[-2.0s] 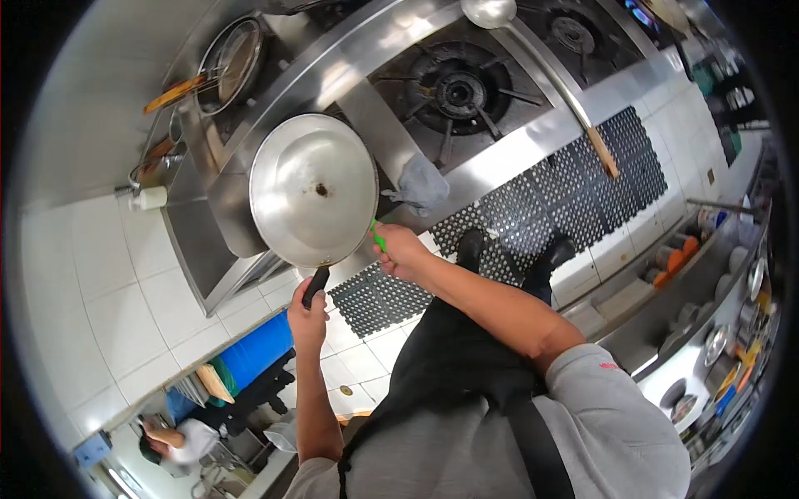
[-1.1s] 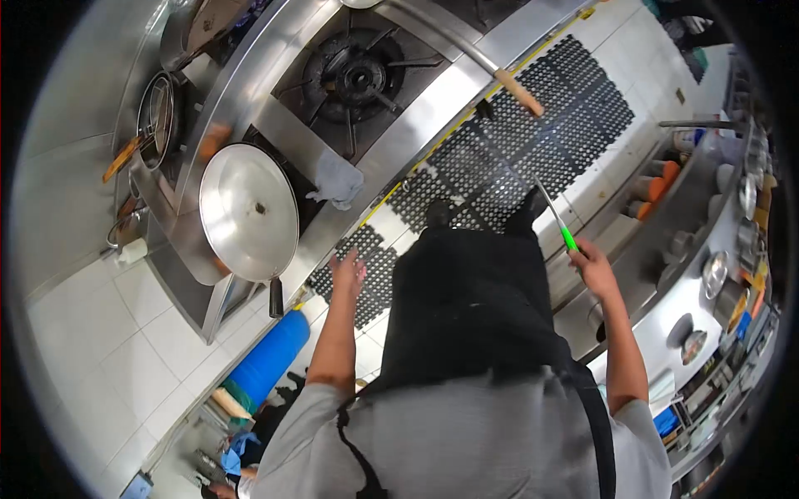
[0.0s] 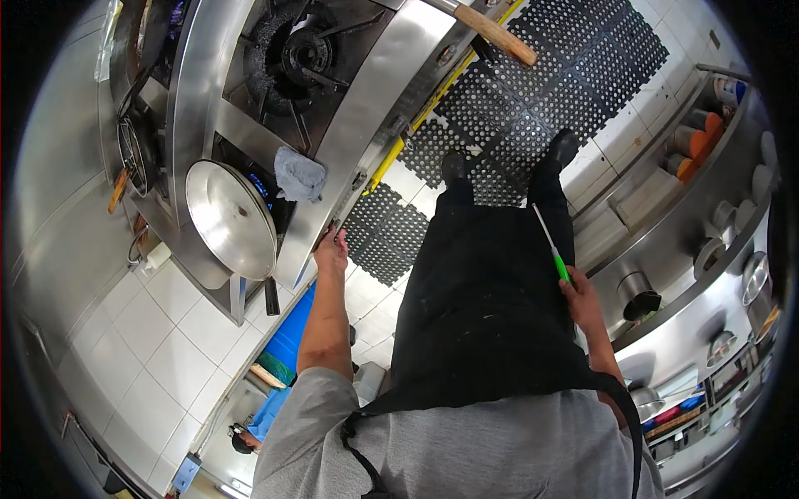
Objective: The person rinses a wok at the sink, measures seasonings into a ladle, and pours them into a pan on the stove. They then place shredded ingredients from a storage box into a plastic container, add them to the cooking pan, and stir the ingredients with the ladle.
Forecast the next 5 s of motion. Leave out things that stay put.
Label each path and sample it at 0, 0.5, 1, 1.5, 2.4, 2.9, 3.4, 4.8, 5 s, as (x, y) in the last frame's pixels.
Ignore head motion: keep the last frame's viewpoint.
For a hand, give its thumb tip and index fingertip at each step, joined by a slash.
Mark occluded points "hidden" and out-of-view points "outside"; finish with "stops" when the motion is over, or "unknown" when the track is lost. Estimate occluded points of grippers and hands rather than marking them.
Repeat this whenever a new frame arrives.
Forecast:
green-handled knife: (552, 246) (577, 226) hidden hidden hidden hidden hidden hidden hidden
left hand: (333, 226)/(331, 226) (307, 189)/(279, 177) (359, 176)/(325, 153) (473, 154)/(470, 131) outside outside (629, 109)/(611, 105) (643, 46)/(628, 46) (583, 7)/(560, 9)
right hand: (562, 281)/(563, 270) (586, 276)/(592, 260) unknown

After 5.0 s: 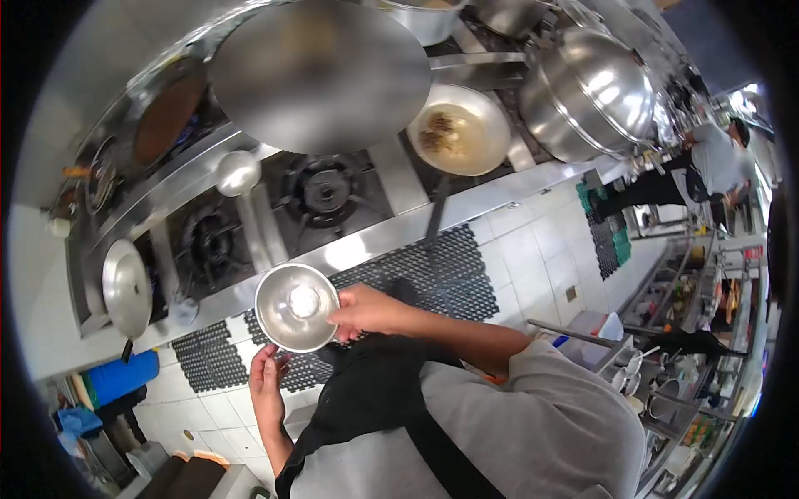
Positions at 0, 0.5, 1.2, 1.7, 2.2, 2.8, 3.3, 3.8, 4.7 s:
steel ladle with wooden grip: (255, 237) (255, 237) (260, 237) (233, 281) (191, 395) (257, 429) (277, 417) (288, 404) (312, 377)
small steel bowl: (297, 307) (206, 410) (148, 423) (71, 313) (103, 301) hidden hidden hidden hidden
mesh strainer with wire handle: (102, 175) (102, 175) (102, 175) (102, 175) (102, 175) (102, 175) (102, 175) (102, 175) (68, 195)
left hand: (269, 360)/(275, 350) (215, 429)/(215, 430) (161, 442)/(164, 440) (78, 328)/(80, 330) (110, 294)/(111, 297) (83, 280)/(85, 282) (62, 261)/(64, 260) (72, 184)/(83, 182) (69, 237)/(74, 228)
right hand: (329, 317)/(329, 322) (230, 367)/(241, 350) (266, 287)/(277, 276) (244, 329)/(243, 330) (211, 421)/(211, 421) (263, 433)/(261, 435) (290, 424)/(284, 428) (302, 439)/(295, 443) (320, 397)/(318, 403)

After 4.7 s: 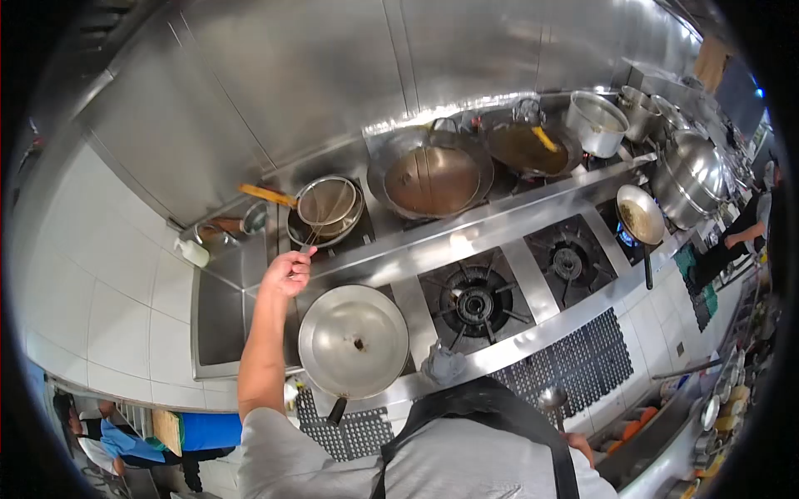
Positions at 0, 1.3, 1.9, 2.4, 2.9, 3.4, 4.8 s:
steel ladle with wooden grip: (557, 415) (553, 449) (558, 445) (562, 441) (560, 465) (656, 391) (673, 236)
mesh strainer with wire handle: (326, 203) (419, 171) (331, 189) (328, 209) stops
left hand: (302, 255)/(310, 247) (392, 215)/(402, 209) (306, 252)/(318, 246) (284, 270)/(288, 272) (483, 330)/(481, 320) (561, 387)/(556, 388) (627, 307)/(624, 310)
right hand: (558, 434)/(557, 439) (549, 466)/(545, 471) (548, 460)/(545, 467) (556, 452)/(554, 457) (559, 464)/(558, 468) (645, 410)/(642, 407) (674, 255)/(672, 258)

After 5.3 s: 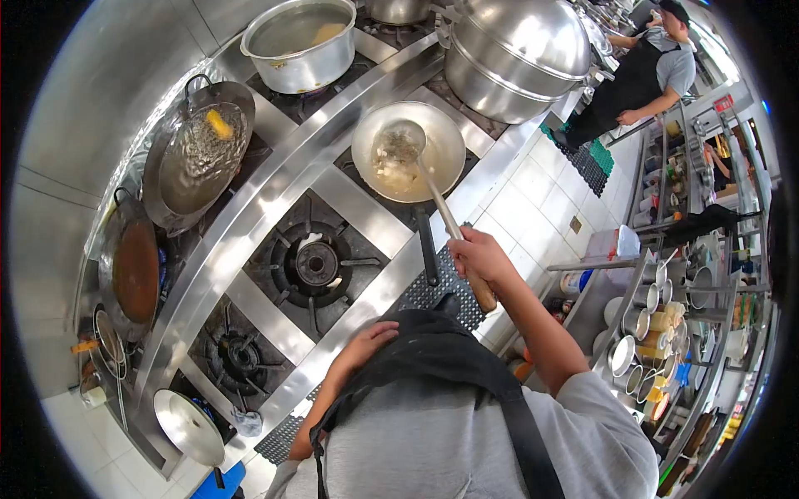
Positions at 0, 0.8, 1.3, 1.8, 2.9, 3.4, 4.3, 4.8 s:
steel ladle with wooden grip: (442, 206) (480, 205) (447, 219) (471, 200) (512, 387) (454, 413) (631, 324) (650, 318)
long metal spoon: hidden hidden hidden hidden hidden (673, 275) (682, 261) (673, 286)
left hand: (391, 334)/(397, 327) (412, 302)/(418, 299) (430, 266)/(434, 269) (425, 269)/(428, 271) (621, 344)/(616, 347) (658, 247)/(655, 249) (686, 255)/(684, 257) (678, 282)/(676, 284)
right hand: (452, 241)/(449, 243) (486, 254)/(487, 242) (459, 253)/(453, 252) (488, 261)/(496, 233) (492, 401)/(490, 400) (450, 397)/(447, 396) (632, 328)/(628, 329) (663, 320)/(650, 323)

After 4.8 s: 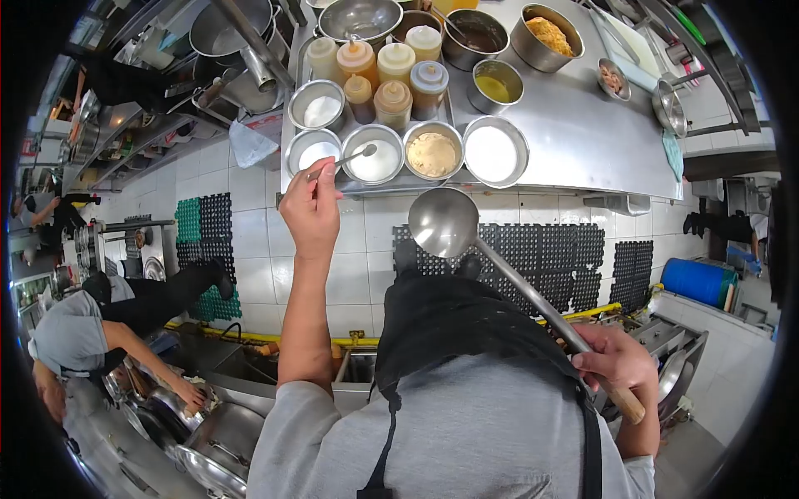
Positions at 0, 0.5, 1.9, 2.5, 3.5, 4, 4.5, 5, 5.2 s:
steel ladle with wooden grip: (518, 287) (528, 282) (525, 261) (553, 269) (578, 279) (547, 252) (545, 257) (539, 242) (572, 234)
long metal spoon: (340, 162) (351, 162) (354, 161) (399, 157) (403, 158) (332, 160) (351, 164) (384, 152) (421, 154)
left hand: (330, 168)/(333, 162) (338, 164)/(341, 159) (299, 169)/(314, 163) (364, 163)/(370, 156) (380, 152)/(386, 151) (311, 171)/(315, 164) (326, 166)/(331, 163) (371, 154)/(374, 149) (412, 151)/(413, 148)
right hand: (573, 363)/(558, 334) (579, 377)/(566, 341) (571, 344)/(552, 317) (591, 346)/(572, 324) (603, 355)/(589, 333) (592, 338)/(569, 312) (584, 338)/(566, 311) (582, 321)/(558, 293) (607, 326)/(587, 293)

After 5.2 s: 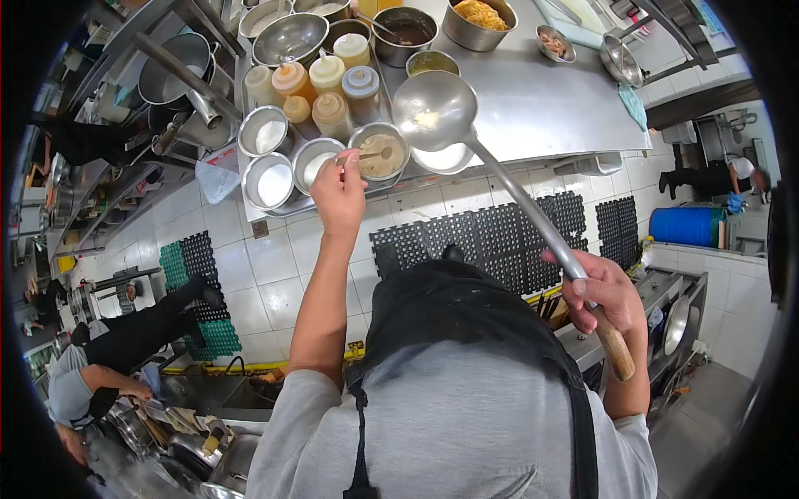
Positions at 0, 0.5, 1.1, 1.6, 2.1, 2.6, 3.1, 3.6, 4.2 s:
steel ladle with wooden grip: (519, 202) (532, 218) (454, 225) (449, 231) (453, 231) (438, 243) (485, 235) (515, 229) (535, 239)
long metal spoon: (363, 157) (351, 169) (251, 200) (268, 194) (256, 203) (266, 187) (272, 180) (275, 182) (262, 174)
left hand: (352, 156)/(354, 154) (329, 167)/(335, 166) (229, 217)/(230, 210) (241, 210)/(245, 204) (222, 223)/(227, 216) (217, 216)/(227, 205) (229, 204)/(236, 195) (243, 197)/(250, 194) (351, 129)/(329, 90)
right hand: (576, 288)/(550, 259) (582, 292)/(561, 269) (530, 301)/(503, 274) (522, 311)/(498, 280) (522, 311)/(499, 282) (499, 302)/(475, 279) (538, 304)/(514, 279) (562, 305)/(542, 278) (572, 316)/(553, 290)

